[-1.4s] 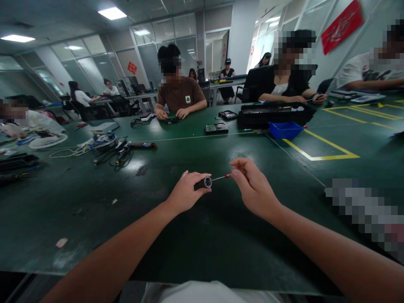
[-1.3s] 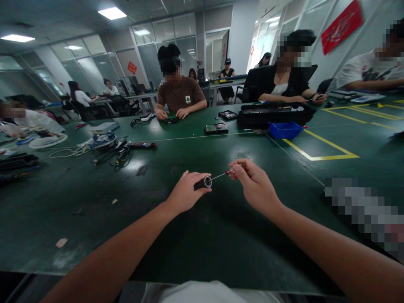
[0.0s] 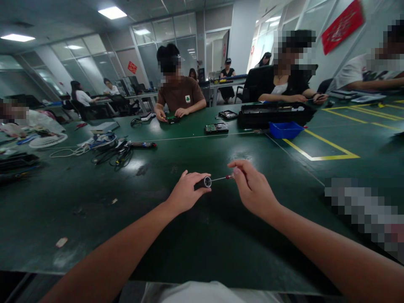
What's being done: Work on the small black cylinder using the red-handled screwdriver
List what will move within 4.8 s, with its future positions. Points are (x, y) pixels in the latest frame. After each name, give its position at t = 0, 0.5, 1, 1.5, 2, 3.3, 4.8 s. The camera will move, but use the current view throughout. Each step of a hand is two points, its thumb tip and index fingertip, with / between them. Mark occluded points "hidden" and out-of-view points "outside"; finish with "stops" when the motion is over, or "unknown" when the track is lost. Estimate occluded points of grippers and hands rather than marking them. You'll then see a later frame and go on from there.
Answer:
right hand: (234, 170)/(228, 166) (231, 173)/(225, 163) (234, 170)/(230, 164) (237, 162)/(233, 169) (232, 164)/(229, 174) (231, 167)/(224, 170) (230, 168)/(228, 173)

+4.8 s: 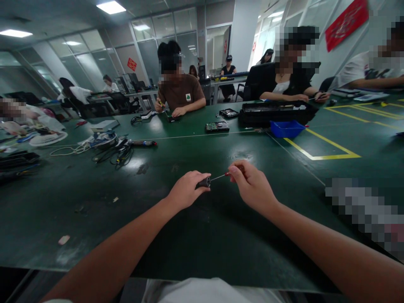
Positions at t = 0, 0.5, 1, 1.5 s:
small black cylinder with silver rim: (204, 183) (198, 174) (190, 176) (194, 186)
left hand: (209, 188)/(211, 175) (204, 179)/(203, 170) (201, 180)/(198, 178) (200, 189)/(200, 186)

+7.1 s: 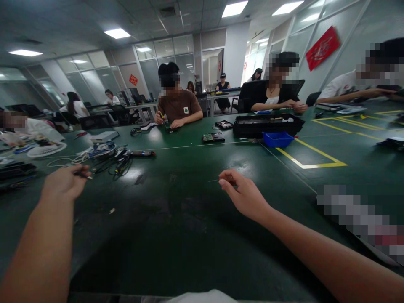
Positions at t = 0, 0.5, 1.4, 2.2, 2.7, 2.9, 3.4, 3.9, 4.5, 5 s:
red-handled screwdriver: (220, 180) (227, 184) (220, 184) (221, 188) (220, 188) (220, 189) (226, 181) (222, 182) (220, 186) (220, 190)
right hand: (221, 180)/(219, 179) (225, 179)/(227, 185) (224, 183)/(223, 183) (223, 186)/(217, 180) (222, 188)/(218, 181) (225, 185)/(222, 185) (232, 170)/(229, 176) (228, 174)/(224, 178) (223, 187)/(216, 182) (222, 189)/(216, 177)

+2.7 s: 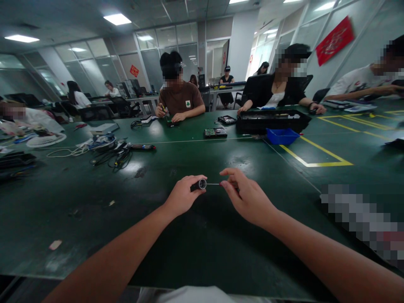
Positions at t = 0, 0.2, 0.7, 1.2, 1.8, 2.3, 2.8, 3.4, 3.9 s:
red-handled screwdriver: (221, 183) (222, 185) (228, 176) (224, 177) (222, 181) (221, 185) (221, 186) (222, 186) (224, 183)
right hand: (224, 183)/(220, 176) (226, 180)/(223, 181) (235, 165)/(231, 172) (231, 169)/(226, 174) (225, 182)/(218, 177) (223, 184)/(218, 172) (222, 185)/(217, 175) (224, 181)/(219, 176) (227, 177)/(223, 175)

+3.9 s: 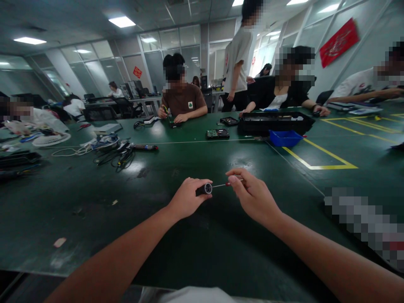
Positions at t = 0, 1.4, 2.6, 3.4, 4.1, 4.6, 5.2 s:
red-handled screwdriver: (227, 184) (228, 178) (226, 185) (230, 175) (227, 180) (228, 181) (226, 184)
right hand: (229, 178)/(226, 177) (235, 173)/(231, 174) (230, 177)/(224, 177) (237, 166)/(234, 171) (232, 174)/(229, 176) (233, 177)/(231, 178) (230, 179)/(228, 181)

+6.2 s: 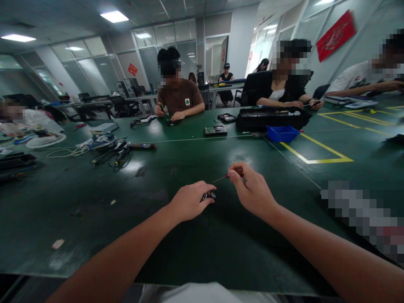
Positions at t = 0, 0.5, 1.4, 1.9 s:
small black cylinder with silver rim: (204, 196) (206, 196) (202, 196) (198, 191)
small round metal insert: (213, 195) (210, 195) (206, 195) (205, 191)

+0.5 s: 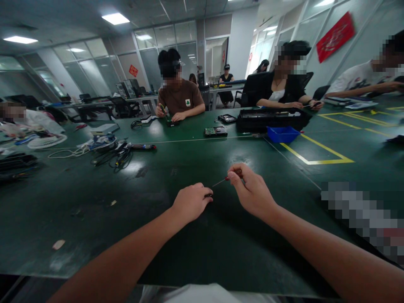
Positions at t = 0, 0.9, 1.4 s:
small black cylinder with silver rim: (206, 196) (202, 197) (198, 191)

